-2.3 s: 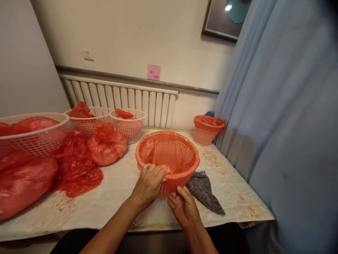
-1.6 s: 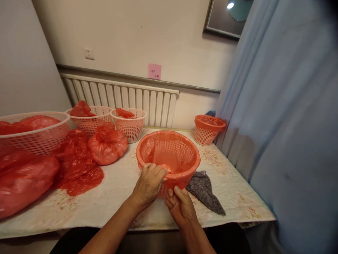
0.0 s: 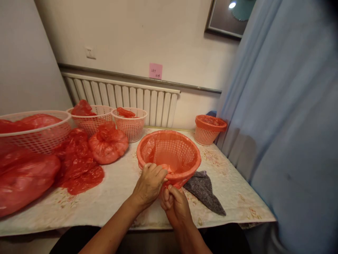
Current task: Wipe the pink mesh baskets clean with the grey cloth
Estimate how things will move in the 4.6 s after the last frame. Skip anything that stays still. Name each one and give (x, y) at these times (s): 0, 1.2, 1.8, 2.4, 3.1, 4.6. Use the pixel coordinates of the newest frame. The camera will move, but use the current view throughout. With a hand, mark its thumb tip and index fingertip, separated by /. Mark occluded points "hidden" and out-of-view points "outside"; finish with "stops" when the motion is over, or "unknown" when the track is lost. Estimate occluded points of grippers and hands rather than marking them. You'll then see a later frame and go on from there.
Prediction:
left hand: (165, 176)/(165, 179) (167, 177)/(166, 179) (166, 177)/(165, 178) (158, 173)/(159, 174) (165, 173)/(165, 177) (157, 172)/(158, 175)
right hand: (169, 184)/(169, 199) (185, 188)/(184, 185) (200, 176)/(201, 179) (182, 177)/(186, 175) (190, 172)/(188, 163) (179, 177)/(180, 172)

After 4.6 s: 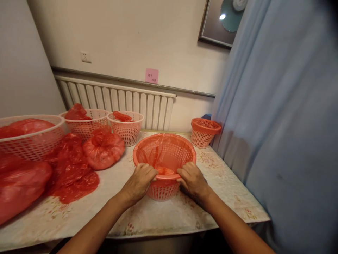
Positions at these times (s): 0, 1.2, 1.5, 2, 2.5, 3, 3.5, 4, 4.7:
left hand: (155, 176)/(156, 180) (161, 179)/(164, 178) (160, 176)/(160, 179) (162, 178)/(167, 171) (161, 173)/(164, 176) (153, 190)/(158, 190) (153, 187)/(156, 189) (161, 190)/(163, 191) (159, 185)/(161, 187)
right hand: (177, 180)/(177, 175) (166, 179)/(173, 179) (175, 181)/(179, 177) (168, 176)/(174, 177) (185, 177)/(188, 173) (153, 197)/(162, 193) (186, 190)/(189, 183) (162, 195)/(169, 191) (161, 189)/(169, 187)

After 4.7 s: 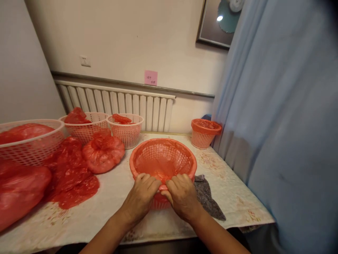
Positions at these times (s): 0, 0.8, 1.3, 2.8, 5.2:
orange mesh basket with red liner: (163, 169) (163, 168) (163, 170) (174, 127) (178, 131)
left hand: (160, 189)/(161, 191) (157, 187)/(158, 188) (156, 186)/(159, 184) unknown
right hand: (162, 193)/(170, 191) (163, 191)/(171, 190) (190, 180)/(189, 165) (188, 126)/(185, 125) (152, 183)/(151, 186)

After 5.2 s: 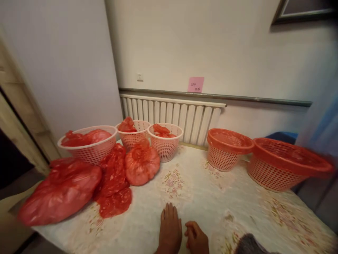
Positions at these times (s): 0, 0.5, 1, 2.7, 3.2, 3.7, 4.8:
pale pink mesh basket: (90, 145) (90, 145) (90, 145) hidden hidden (69, 127) (188, 236)
filled red plastic bag: (88, 140) (88, 140) (88, 140) (88, 140) (76, 134) (55, 124) (184, 227)
left hand: (177, 218)/(175, 207) (176, 222)/(175, 210) (174, 226)/(175, 214) unknown

